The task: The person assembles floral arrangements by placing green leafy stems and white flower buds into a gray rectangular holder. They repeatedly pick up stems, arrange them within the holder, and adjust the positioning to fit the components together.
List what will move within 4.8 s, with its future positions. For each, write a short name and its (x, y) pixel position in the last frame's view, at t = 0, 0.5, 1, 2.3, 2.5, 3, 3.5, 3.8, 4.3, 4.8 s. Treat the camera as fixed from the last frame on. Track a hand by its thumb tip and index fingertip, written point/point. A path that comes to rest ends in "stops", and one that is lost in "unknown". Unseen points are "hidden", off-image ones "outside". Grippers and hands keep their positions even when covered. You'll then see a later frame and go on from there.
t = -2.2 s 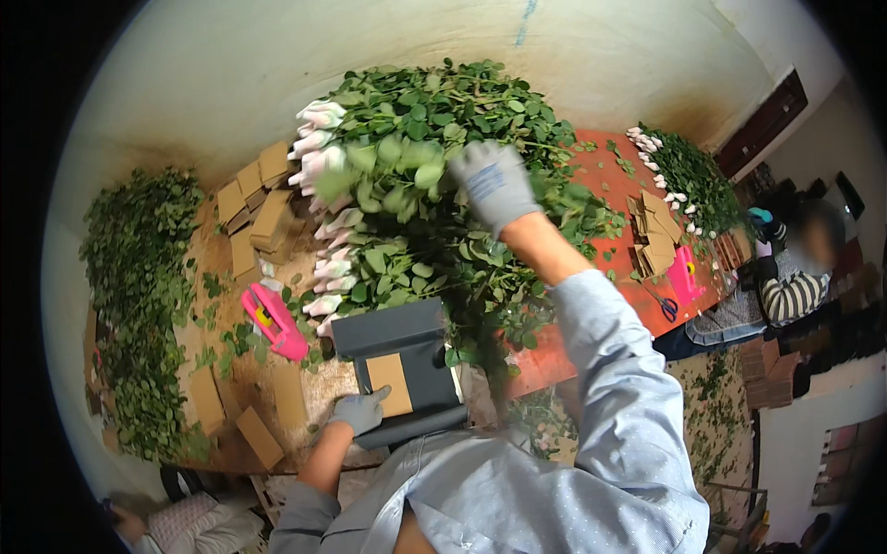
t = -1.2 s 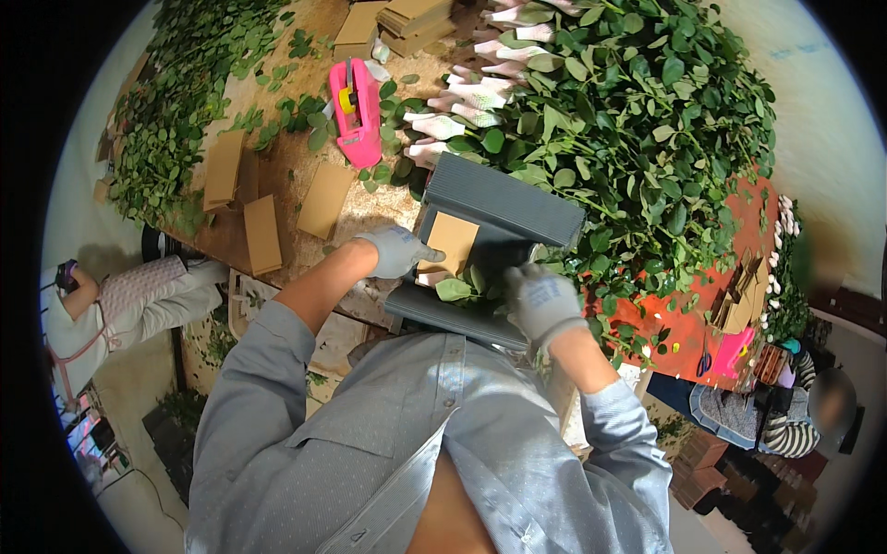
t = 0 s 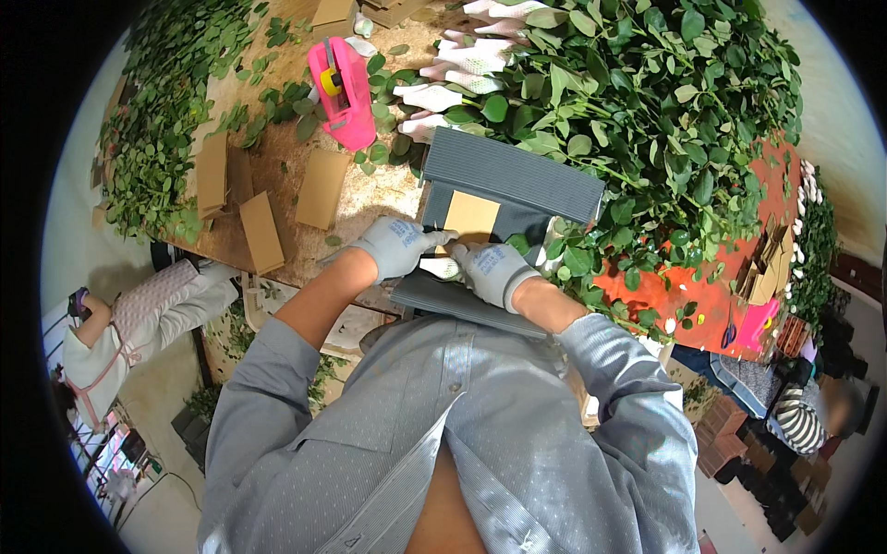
leafy pink rose stem: (488, 277) (486, 279) (478, 278) (517, 290) stops
leafy pink rose stem: hidden hidden hidden hidden (597, 144) (600, 100) (565, 198) (538, 251) (522, 257) (517, 266)
white mesh bud sleeve: (438, 266) (439, 266) (383, 246) (344, 194) stops
white mesh bud sleeve: hidden hidden hidden hidden hidden (434, 51) (344, 197) (459, 227) (447, 240) (446, 248)
left hand: (415, 246)/(446, 237) (426, 263)/(414, 258) (361, 250)/(358, 246) (435, 303)/(446, 277) (437, 303)/(443, 278) (434, 303)/(443, 280) (435, 309)/(439, 286) (441, 311)/(446, 279) (435, 313)/(445, 286) (445, 266)/(449, 241)
right hand: (471, 269)/(455, 248) (468, 262)/(452, 244) (471, 264)/(457, 251) (575, 127)/(572, 109) (588, 165)/(592, 145) (659, 140)/(656, 124) (686, 262)/(682, 240) (597, 284)/(593, 273) (478, 238)/(474, 220) (477, 253)/(460, 229)

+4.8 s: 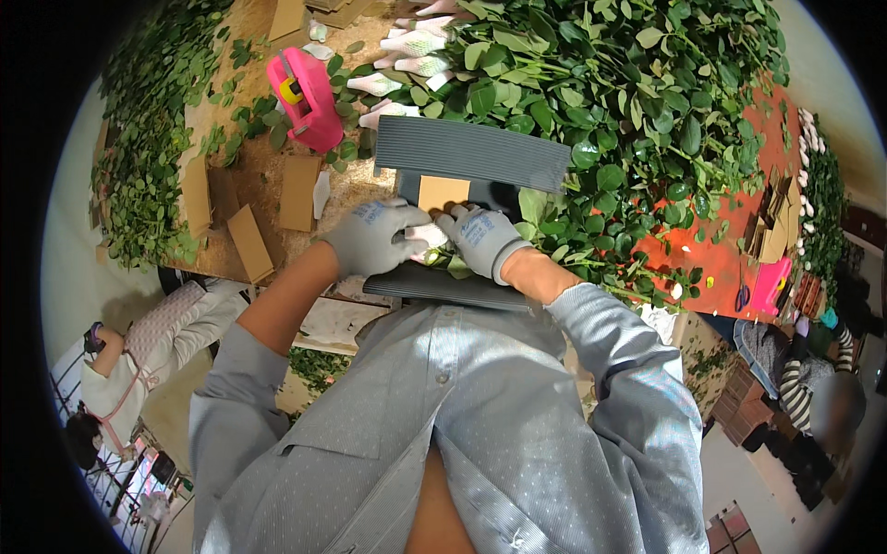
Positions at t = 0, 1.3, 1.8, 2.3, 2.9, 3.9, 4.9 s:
leafy pink rose stem: (499, 244) (495, 248) (494, 259) (509, 257) (511, 257) (472, 250) (472, 250)
leafy pink rose stem: hidden hidden hidden (571, 74) (569, 11) outside (510, 209)
white mesh bud sleeve: (425, 234) (419, 232) hidden hidden (367, 204) stops
white mesh bud sleeve: hidden hidden hidden hidden outside hidden (429, 196)
left hand: (422, 251)/(426, 226) (422, 267)/(440, 260) (417, 256)/(434, 245) (415, 257)/(431, 248) (419, 259)/(429, 256) (425, 254)/(428, 238) (425, 256)/(434, 248)
right hand: (459, 236)/(439, 213) (448, 234)/(441, 223) (511, 232)/(513, 217) (591, 97)/(590, 85) (607, 41)/(600, 26) outside (540, 236)/(543, 224)

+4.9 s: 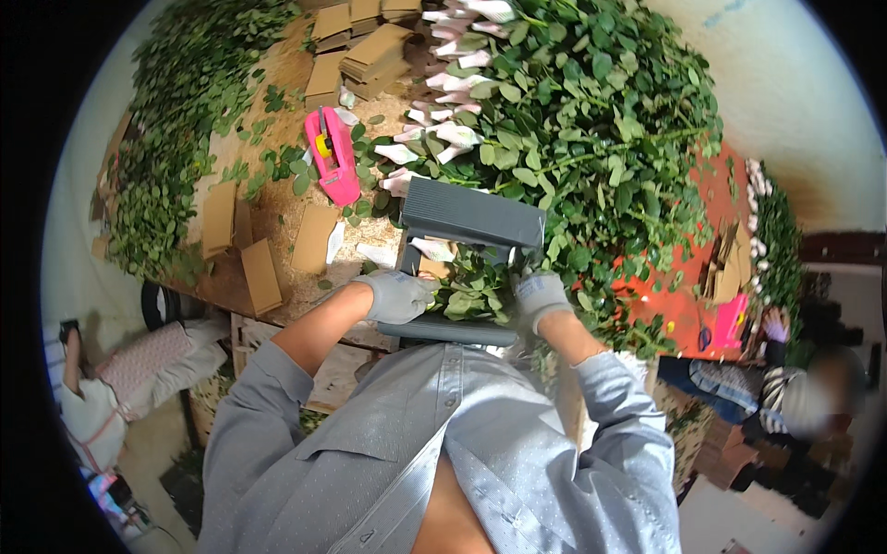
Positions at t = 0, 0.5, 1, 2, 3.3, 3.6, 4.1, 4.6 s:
leafy pink rose stem: (492, 270) (483, 278) (478, 288) (468, 281) (476, 282) stops
leafy pink rose stem: hidden hidden hidden hidden hidden hidden (569, 198) (657, 107)
white mesh bud sleeve: (432, 249) (418, 257) (421, 270) hidden (348, 231) stops
left hand: (422, 305)/(428, 301) (417, 307)/(425, 305) (417, 303)/(427, 296) (351, 249)/(349, 246) (413, 299)/(427, 283) (408, 296)/(423, 281) (408, 299)/(424, 284) (417, 299)/(430, 288)
right hand: (518, 291)/(520, 282) (446, 268)/(442, 249) (448, 277)/(434, 257) (451, 277)/(436, 256) (521, 290)/(524, 283) (560, 248)/(563, 237) (570, 220)/(572, 214) (720, 135)/(721, 109)

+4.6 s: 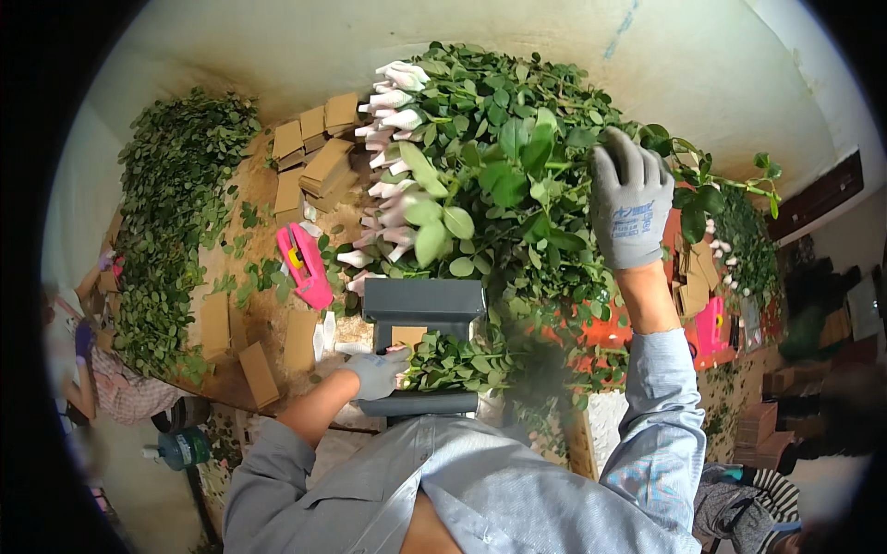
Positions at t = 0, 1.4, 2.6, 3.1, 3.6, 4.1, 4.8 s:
leafy pink rose stem: (541, 169) (507, 205) (454, 342) (450, 344) (448, 343) stops
white mesh bud sleeve: hidden (400, 236) (392, 338) (396, 336) (395, 337) (333, 315) (342, 325)
left hand: (397, 380)/(407, 370) (395, 379)/(409, 364) (396, 383)/(409, 367) (389, 344)/(389, 335) (376, 342)/(379, 337) (331, 338)/(329, 337) (392, 377)/(408, 353)
right hand: (605, 169)/(597, 146) (532, 208)/(522, 194) (418, 341)/(409, 321) (420, 341)/(413, 326) (419, 337)/(415, 324) (419, 338)/(413, 325) (418, 346)/(411, 327)

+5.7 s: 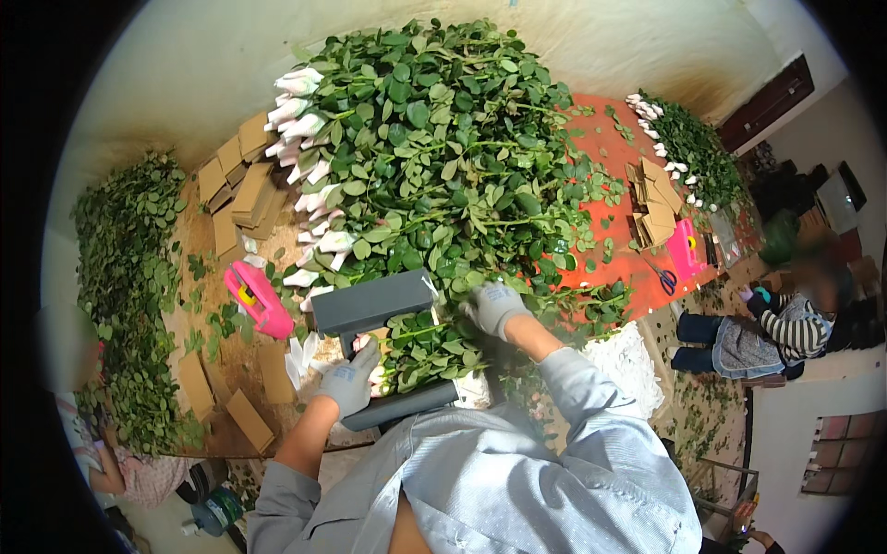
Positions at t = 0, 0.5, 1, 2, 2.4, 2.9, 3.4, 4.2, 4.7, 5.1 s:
leafy pink rose stem: hidden hidden (433, 221) (512, 77) (426, 340) (422, 317) (418, 324) (411, 325) (411, 317) (404, 315)
white mesh bud sleeve: hidden hidden hidden (404, 59) (354, 377) (362, 335) (359, 333) (365, 335) (353, 337) (340, 349)
left hand: (368, 385)/(378, 355) (365, 385)/(376, 354) (365, 386)/(377, 354) (373, 389)/(377, 354) (391, 376)/(394, 375) (374, 385)/(385, 348) (373, 379)/(381, 354) (357, 342)/(355, 336) (342, 365)/(338, 355) (362, 355)/(350, 345)
right hand: (464, 304)/(477, 295) (493, 251)/(493, 237) (444, 245)/(436, 223) (546, 105)/(535, 74) (462, 325)/(451, 315) (452, 317)/(445, 305) (382, 332)/(382, 323) (386, 341)/(380, 318) (397, 324)/(386, 313) (394, 327)/(381, 316)

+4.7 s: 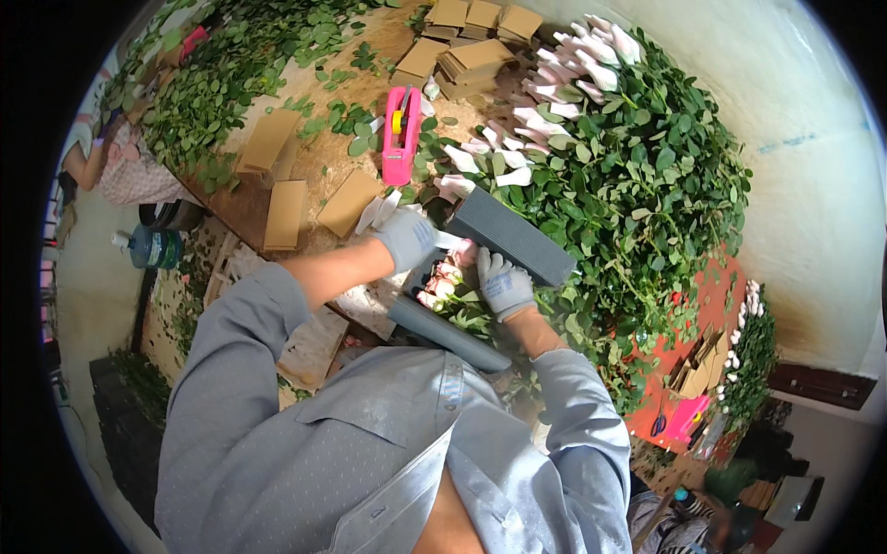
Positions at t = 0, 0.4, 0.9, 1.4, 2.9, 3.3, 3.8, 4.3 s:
leafy pink rose stem: (506, 274) (503, 268) (499, 272) (488, 279) (493, 274) stops
white mesh bud sleeve: (450, 242) (430, 240) (404, 238) stops
left hand: (415, 252)/(418, 241) (444, 263)/(436, 245) (454, 270)/(456, 245) (451, 272)/(452, 249) (441, 314)/(446, 309) (444, 320)/(439, 315) (430, 317)/(432, 313) (404, 267)/(414, 275)
right hand: (488, 267)/(488, 251) (482, 267)/(482, 249) (479, 268)/(481, 255) (472, 269)/(472, 252) (479, 277)/(478, 252) (463, 288)/(466, 277) (454, 285)/(456, 273) (445, 294)/(456, 274)

